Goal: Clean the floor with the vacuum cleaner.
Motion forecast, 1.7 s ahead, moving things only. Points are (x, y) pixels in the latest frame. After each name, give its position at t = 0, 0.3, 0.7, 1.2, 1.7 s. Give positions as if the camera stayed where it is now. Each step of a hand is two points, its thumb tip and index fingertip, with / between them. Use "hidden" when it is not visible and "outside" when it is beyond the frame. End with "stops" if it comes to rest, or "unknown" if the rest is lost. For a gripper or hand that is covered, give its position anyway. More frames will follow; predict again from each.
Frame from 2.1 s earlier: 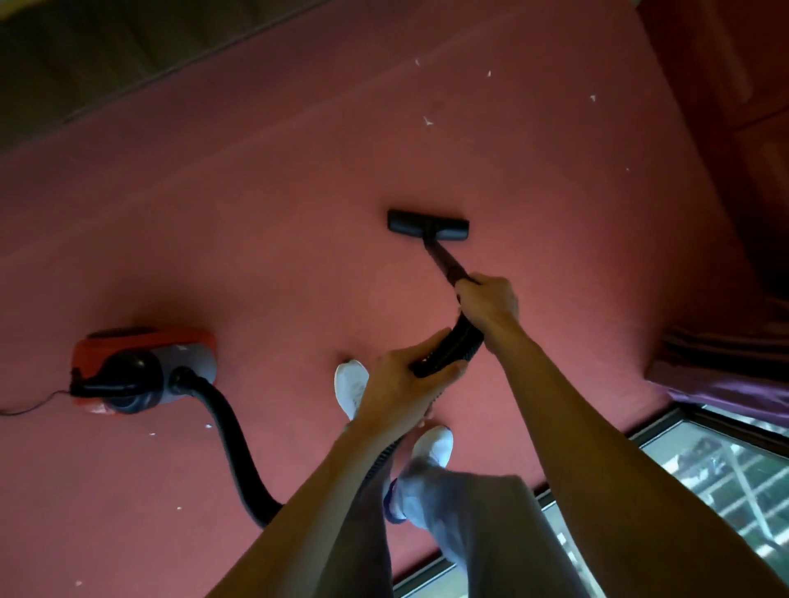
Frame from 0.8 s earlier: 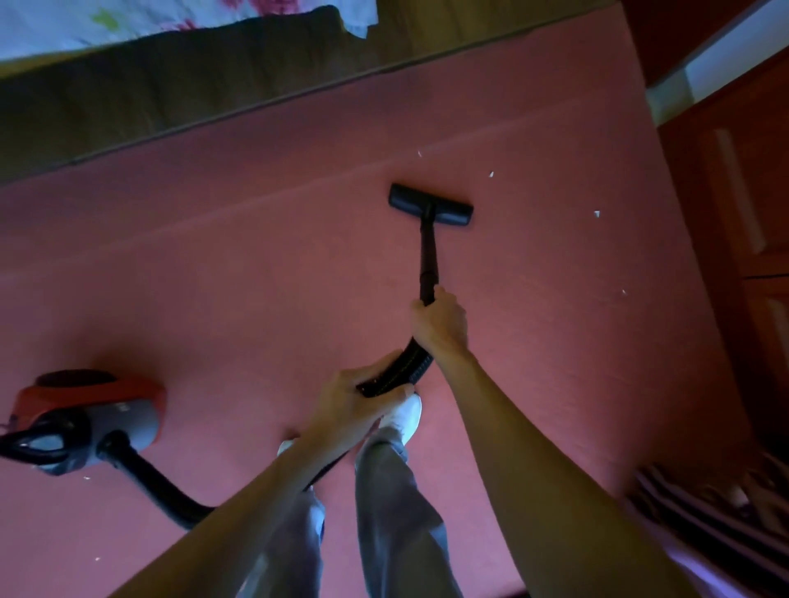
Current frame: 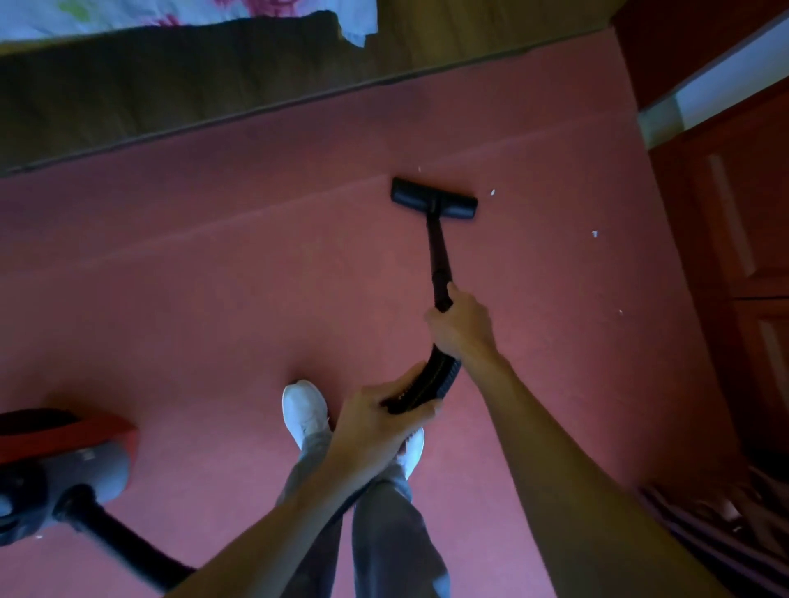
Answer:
vacuum cleaner with black hose, wand and floor nozzle: (444, 364) (449, 369) (462, 353) (445, 362) (463, 384)
left hand: (437, 403)/(440, 374) (445, 412)/(445, 374) (465, 391)/(455, 348) (449, 387)/(441, 351) (468, 409)/(461, 368)
right hand: (434, 309)/(449, 280) (436, 315)/(447, 284) (446, 298)/(450, 271) (441, 299)/(448, 266) (459, 308)/(475, 278)

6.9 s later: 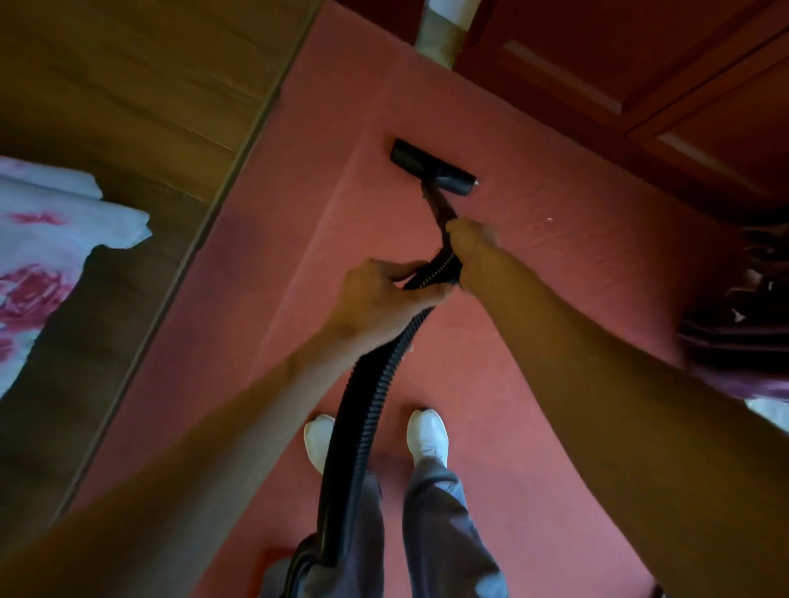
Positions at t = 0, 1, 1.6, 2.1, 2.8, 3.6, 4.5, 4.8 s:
vacuum cleaner with black hose, wand and floor nozzle: (444, 265) (512, 289) (529, 245) (613, 341) (568, 451) (654, 528) outside outside
left hand: (452, 285)/(448, 265) (515, 343)/(510, 289) (545, 294)/(550, 247) (630, 367)/(632, 356) (572, 470)/(567, 479) (697, 550)/(675, 549) outside outside
right hand: (448, 228)/(445, 241) (506, 236)/(501, 257) (546, 195)/(542, 208) (612, 288)/(595, 297) (562, 396)/(547, 388) (650, 483)/(632, 474) outside/(765, 405) outside

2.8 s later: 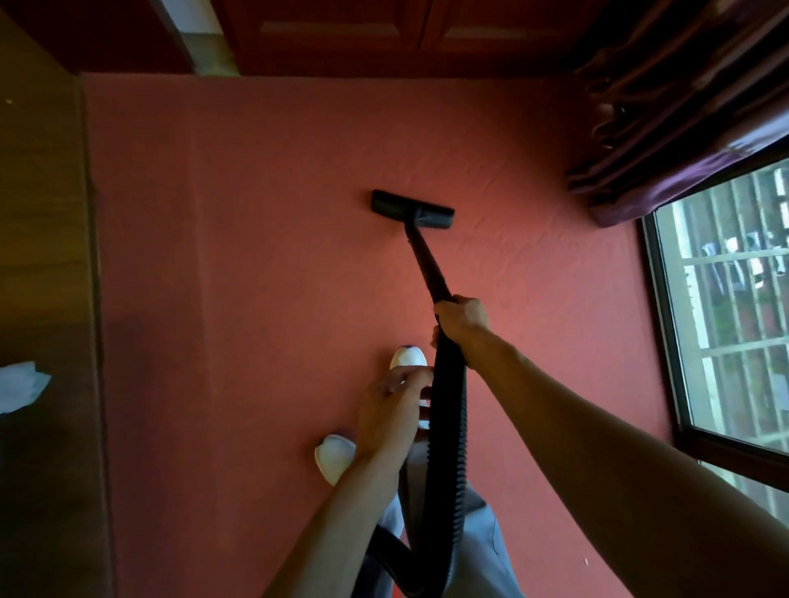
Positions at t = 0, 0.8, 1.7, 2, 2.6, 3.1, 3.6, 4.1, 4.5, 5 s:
vacuum cleaner with black hose, wand and floor nozzle: (450, 355) (531, 377) (655, 242) (695, 169) (694, 97) (722, 100) (696, 112) (722, 137) (662, 151) (519, 56)
left hand: (431, 373)/(439, 381) (522, 380)/(525, 388) (669, 242)/(676, 241) (719, 158)/(728, 159) (706, 85)/(715, 85) (745, 79)/(732, 98) (714, 119)/(717, 111) (765, 111)/(749, 145) (725, 116)/(694, 171) (534, 61)/(547, 65)
right hand: (437, 311)/(431, 310) (537, 340)/(523, 341) (638, 208)/(621, 218) (672, 144)/(664, 153) (678, 79)/(672, 90) (679, 89)/(675, 100) (666, 89)/(658, 94) (661, 127)/(645, 142) (583, 147)/(574, 152) (454, 63)/(448, 64)

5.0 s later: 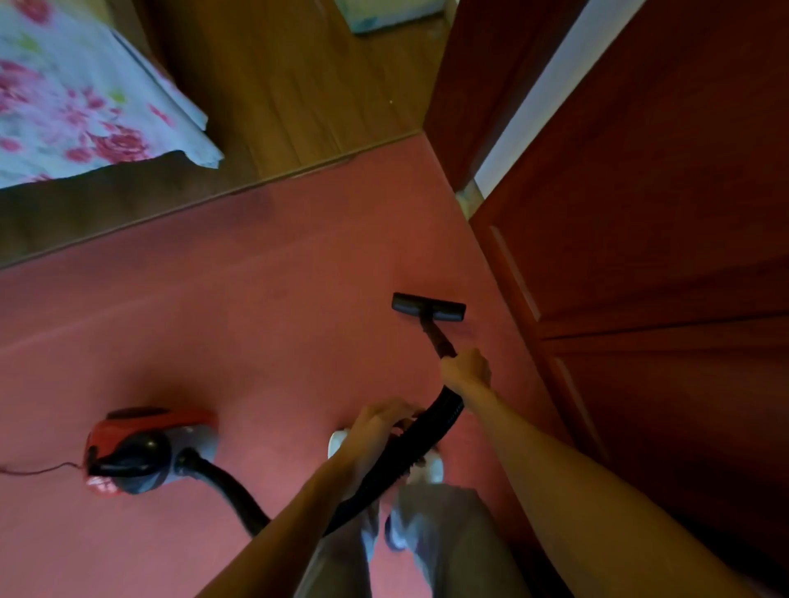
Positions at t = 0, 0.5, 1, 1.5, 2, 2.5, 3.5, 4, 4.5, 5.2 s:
vacuum cleaner with black hose, wand and floor nozzle: (449, 403) (459, 293) (432, 302) (365, 252) (150, 289) (17, 250) outside (52, 313) (214, 554) outside
left hand: (414, 407)/(424, 419) (436, 294)/(448, 306) (410, 308)/(406, 322) (344, 276)/(340, 273) (112, 342)/(102, 335) outside/(4, 299) outside outside outside outside
right hand: (447, 363)/(455, 360) (448, 269)/(452, 269) (419, 278)/(413, 278) (352, 235)/(354, 236) (141, 283)/(138, 291) (3, 269)/(4, 285) outside (61, 273)/(113, 270) (271, 460)/(295, 459) outside

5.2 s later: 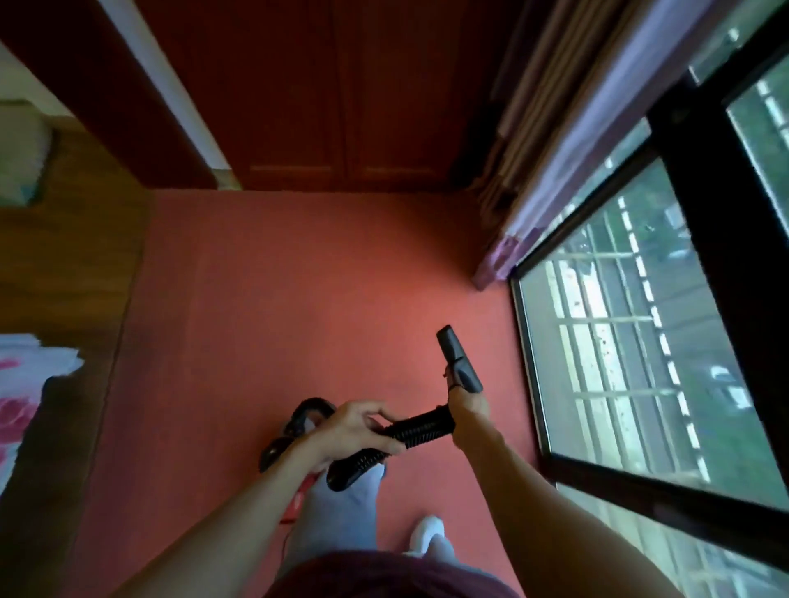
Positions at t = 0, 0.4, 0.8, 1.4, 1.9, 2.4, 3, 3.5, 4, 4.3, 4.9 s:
vacuum cleaner with black hose, wand and floor nozzle: (440, 420) (509, 567) outside outside outside outside outside outside outside outside outside
left hand: (401, 453)/(403, 429) outside/(483, 575) outside outside outside outside outside outside outside outside outside
right hand: (450, 393)/(447, 397) (516, 528)/(509, 531) outside outside outside outside outside outside outside outside outside

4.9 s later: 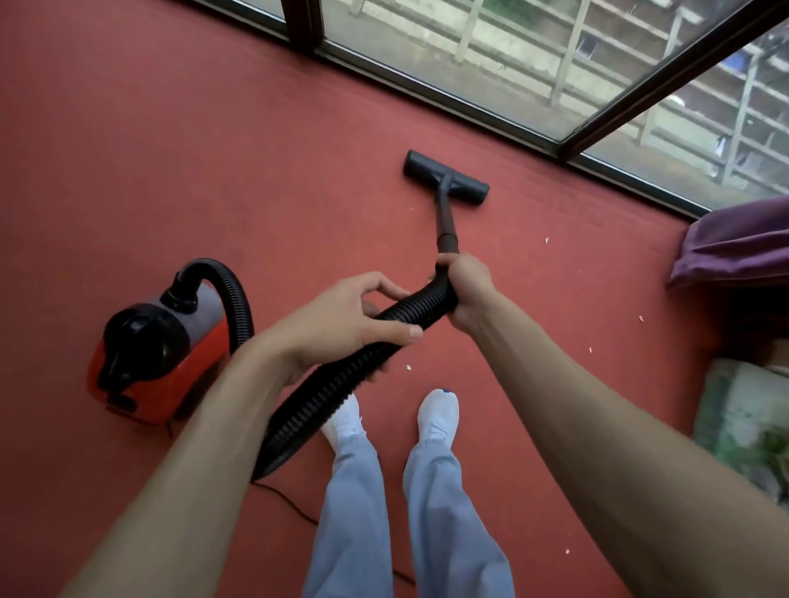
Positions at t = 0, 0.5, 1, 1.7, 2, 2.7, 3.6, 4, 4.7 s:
vacuum cleaner with black hose, wand and floor nozzle: (439, 293) (430, 357) (437, 319) (407, 346) (417, 390) (441, 410) (415, 365) (452, 339) (450, 397)
left hand: (419, 336)/(412, 305) (397, 384)/(396, 357) (422, 355)/(407, 338) (383, 383)/(369, 360) (355, 422)/(356, 388) (402, 473)/(382, 429) (384, 409)/(364, 391) (441, 375)/(425, 364) (434, 447)/(425, 426)
right hand: (434, 263)/(439, 260) (430, 321)/(438, 308) (442, 279)/(438, 272) (420, 308)/(418, 301) (423, 350)/(420, 352) (441, 362)/(437, 366) (412, 321)/(412, 318) (456, 293)/(452, 286) (457, 344)/(454, 343)

